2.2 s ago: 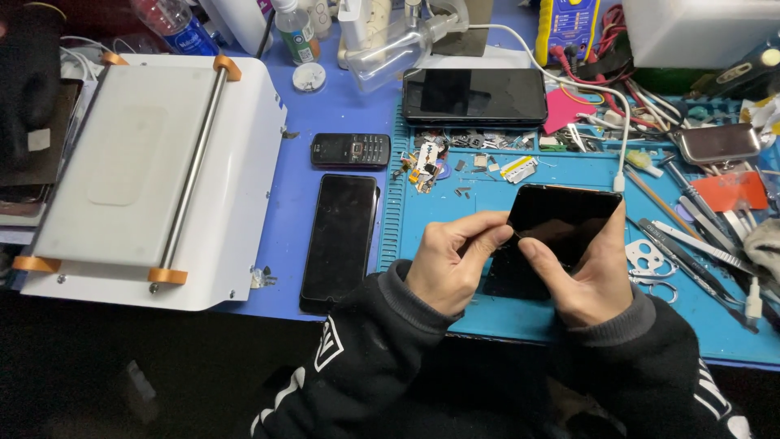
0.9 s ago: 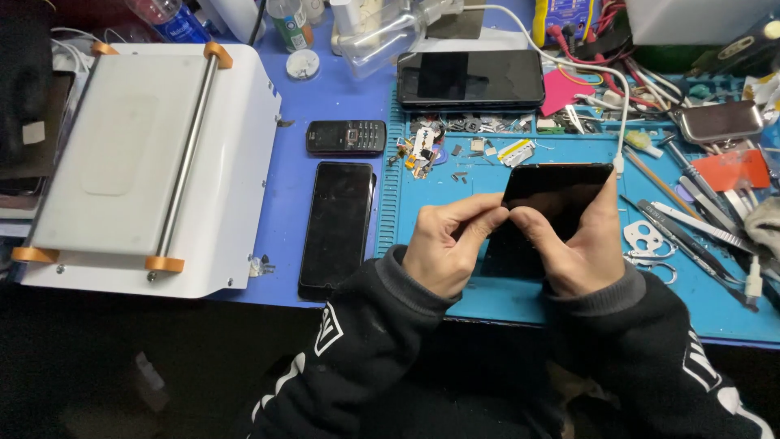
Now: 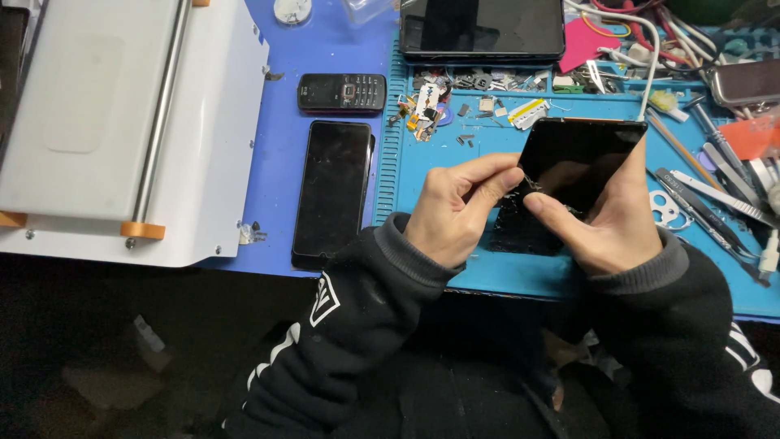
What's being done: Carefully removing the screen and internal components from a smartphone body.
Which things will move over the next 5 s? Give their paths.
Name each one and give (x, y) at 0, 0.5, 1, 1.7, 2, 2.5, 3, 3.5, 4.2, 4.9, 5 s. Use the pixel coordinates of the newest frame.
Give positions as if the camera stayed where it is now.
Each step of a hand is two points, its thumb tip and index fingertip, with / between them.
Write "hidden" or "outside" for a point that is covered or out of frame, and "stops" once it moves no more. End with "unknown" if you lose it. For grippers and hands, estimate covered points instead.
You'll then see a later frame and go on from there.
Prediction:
left hand: (516, 179)/(525, 162) (516, 177)/(525, 160) (517, 176)/(527, 160) (519, 179)/(526, 163) (519, 178)/(529, 162) (519, 179)/(527, 163) (517, 179)/(522, 166) (503, 153)/(514, 160) (513, 172)/(518, 156) (518, 187)/(530, 165) (517, 171)/(525, 166)
right hand: (533, 200)/(578, 124) (533, 196)/(583, 121) (534, 196)/(583, 129) (537, 204)/(580, 130) (538, 187)/(589, 128) (534, 181)/(590, 121) (539, 186)/(579, 127) (566, 166)/(586, 121) (561, 163)/(586, 130) (561, 170)/(586, 134) (561, 170)/(582, 133)

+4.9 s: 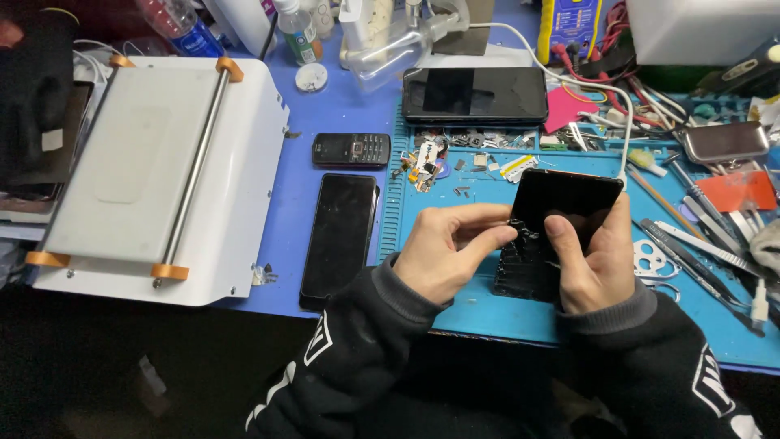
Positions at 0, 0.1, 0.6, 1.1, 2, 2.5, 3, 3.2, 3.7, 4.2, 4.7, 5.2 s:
black smartphone screen panel: (552, 235) (550, 236) (557, 235) (561, 235) (561, 232) (564, 233) (571, 225) (567, 227) (568, 227) (565, 231) stops
left hand: (511, 235)/(521, 215) (510, 221)/(518, 216) (508, 248)/(519, 215) (514, 240)/(519, 215) (520, 230)/(522, 212) (519, 259)/(527, 216) (515, 247)/(526, 206) (523, 229)/(524, 214) (521, 249)/(525, 213) (528, 229)/(528, 211) (531, 226)/(524, 218) (538, 228)/(529, 218)
right hand: (551, 220)/(570, 189) (550, 220)/(567, 188) (555, 220)/(574, 188) (558, 219)/(578, 191) (558, 219)/(582, 190) (562, 218)/(586, 187) (569, 207)/(593, 182) (565, 208)/(587, 181) (564, 210)/(586, 187) (562, 214)/(585, 188) (559, 219)/(582, 191) (563, 223)/(588, 197)

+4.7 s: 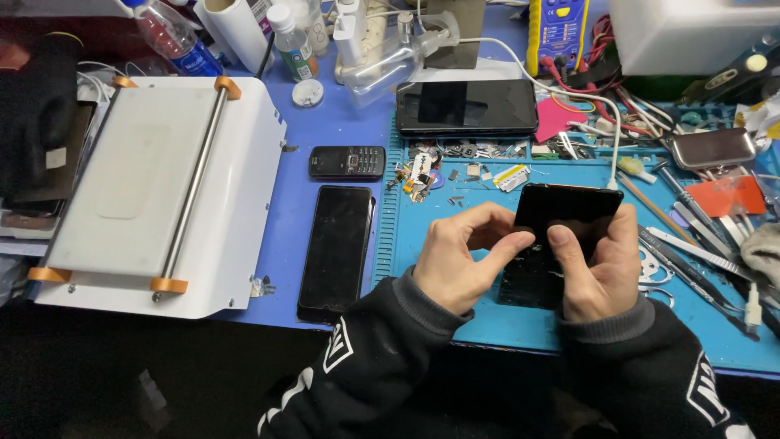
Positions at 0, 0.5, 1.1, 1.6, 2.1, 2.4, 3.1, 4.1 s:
black smartphone screen panel: (557, 246) (559, 248) (554, 246) (557, 244) (560, 243) (558, 243) (565, 240) (572, 238)
left hand: (527, 240)/(519, 232) (534, 241)/(524, 232) (527, 239)/(514, 235) (534, 246)/(522, 235) (518, 257)/(523, 226) (526, 247)/(527, 225) (521, 250)/(518, 235) (533, 252)/(532, 238)
right hand: (554, 232)/(575, 205) (558, 236)/(581, 210) (549, 234)/(571, 208) (552, 231)/(576, 203) (556, 229)/(579, 207) (554, 230)/(578, 204) (562, 224)/(588, 204) (570, 220)/(599, 197)

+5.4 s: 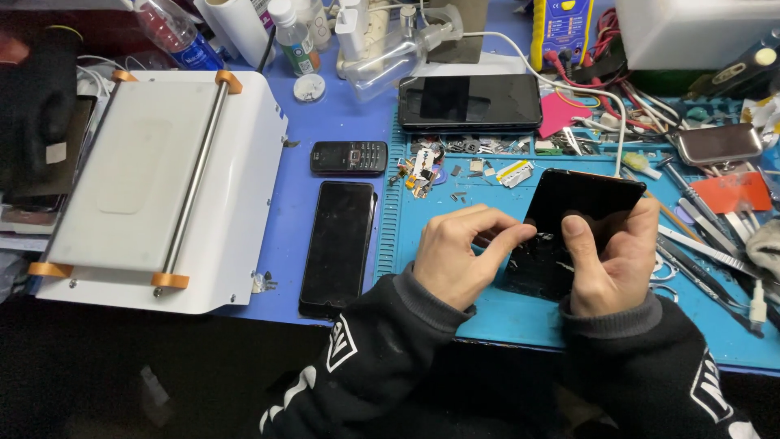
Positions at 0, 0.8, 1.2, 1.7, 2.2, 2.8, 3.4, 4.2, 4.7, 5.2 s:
left hand: (526, 233)/(523, 228) (525, 245)/(524, 228) (517, 234)/(522, 229) (521, 256)/(528, 237) (524, 251)/(526, 233) (521, 254)/(526, 237) (523, 258)/(529, 240) (529, 254)/(528, 238) (532, 263)/(538, 218) (529, 249)/(526, 237)
right hand: (568, 220)/(598, 201) (570, 221)/(599, 206) (568, 223)/(598, 208) (569, 225)/(600, 209) (569, 222)/(599, 208) (571, 223)/(601, 209) (571, 224)/(603, 208) (568, 228)/(600, 212) (583, 203)/(613, 189) (573, 206)/(602, 191)

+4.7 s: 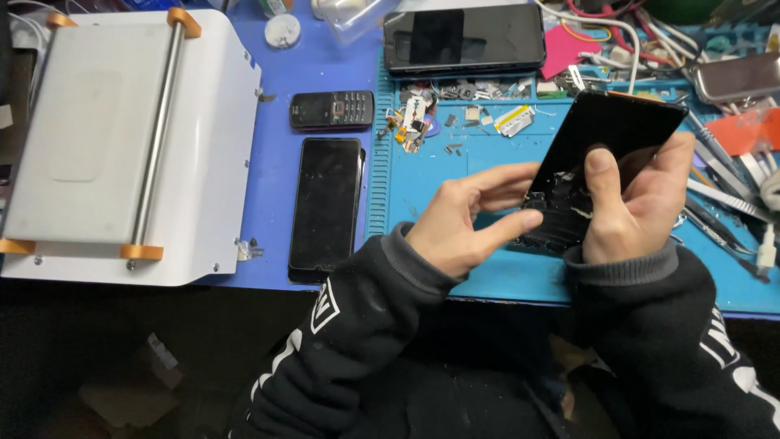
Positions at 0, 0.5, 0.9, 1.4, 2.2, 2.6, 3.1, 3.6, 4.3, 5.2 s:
black smartphone screen panel: (590, 174) (583, 182) (593, 174) (582, 182) (564, 183) (565, 185) (563, 185) (564, 187) stops
left hand: (535, 221)/(543, 171) (532, 205)/(529, 193) (514, 195)/(514, 187) (533, 206)/(526, 194) (522, 206)/(524, 190) (525, 208)/(528, 187) (521, 208)/(522, 187) (522, 208)/(525, 188) (529, 207)/(534, 187) (512, 194)/(515, 180)
right hand: (594, 152)/(628, 135) (582, 157)/(615, 138) (601, 150)/(633, 141) (578, 162)/(613, 141) (530, 186)/(574, 133) (544, 188)/(573, 123) (541, 209)/(569, 128) (543, 205)/(570, 132) (550, 194)/(580, 127) (546, 198)/(582, 137)

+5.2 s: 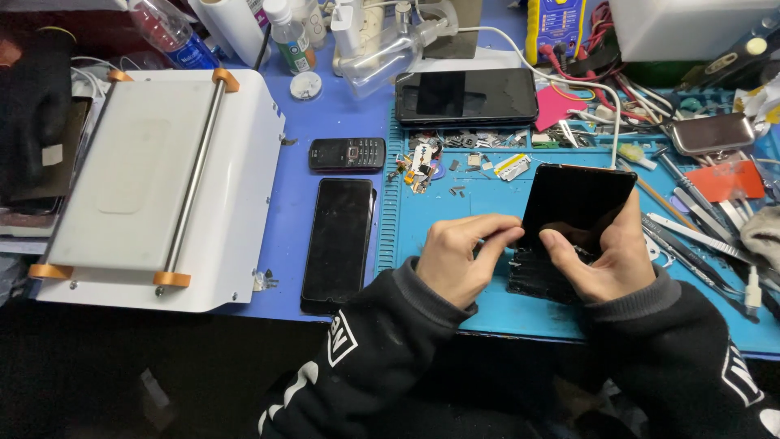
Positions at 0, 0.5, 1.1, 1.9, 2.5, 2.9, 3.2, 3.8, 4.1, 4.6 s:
right hand: (546, 239)/(576, 185) (542, 238)/(569, 183) (542, 228)/(566, 177) (543, 240)/(567, 182) (546, 245)/(567, 188) (548, 236)/(565, 188) (543, 257)/(557, 198) (553, 240)/(557, 206) (542, 248)/(560, 199) (545, 254)/(558, 213)

